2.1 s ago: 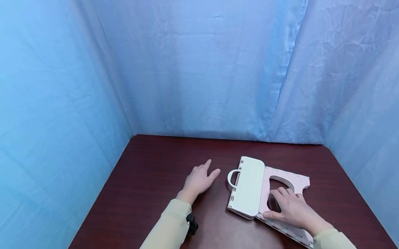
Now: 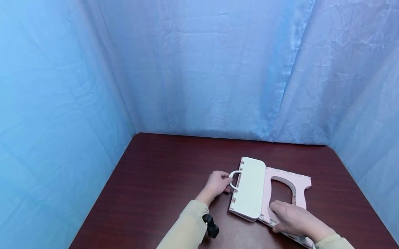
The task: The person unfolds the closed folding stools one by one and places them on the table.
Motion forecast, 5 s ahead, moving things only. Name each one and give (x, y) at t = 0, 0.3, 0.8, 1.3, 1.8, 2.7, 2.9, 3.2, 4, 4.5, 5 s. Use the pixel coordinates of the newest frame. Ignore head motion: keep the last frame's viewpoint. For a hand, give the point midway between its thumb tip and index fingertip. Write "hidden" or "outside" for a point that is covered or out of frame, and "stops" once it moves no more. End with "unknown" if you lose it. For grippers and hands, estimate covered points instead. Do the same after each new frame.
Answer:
pink and white folding stool: (266, 198) (264, 198) (263, 198) (263, 198) (262, 196) (259, 194) (258, 193) (257, 192) (256, 188) stops
left hand: (232, 177) (231, 180) (230, 182) (229, 182) (230, 179) (225, 175) (226, 174) (226, 172) (226, 167) stops
right hand: (275, 224) (276, 225) (276, 224) (277, 224) (275, 223) (271, 221) (271, 220) stops

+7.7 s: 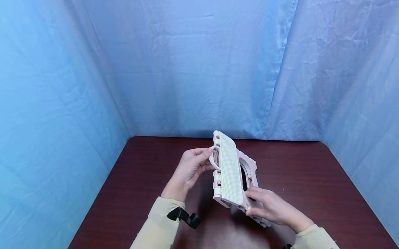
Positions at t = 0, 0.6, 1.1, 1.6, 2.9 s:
pink and white folding stool: (238, 177) (235, 176) (233, 176) (231, 176) (228, 174)
left hand: (215, 151) (214, 150) (215, 148) (215, 147) (219, 143)
right hand: (243, 206) (240, 205) (238, 205) (237, 206) (232, 204)

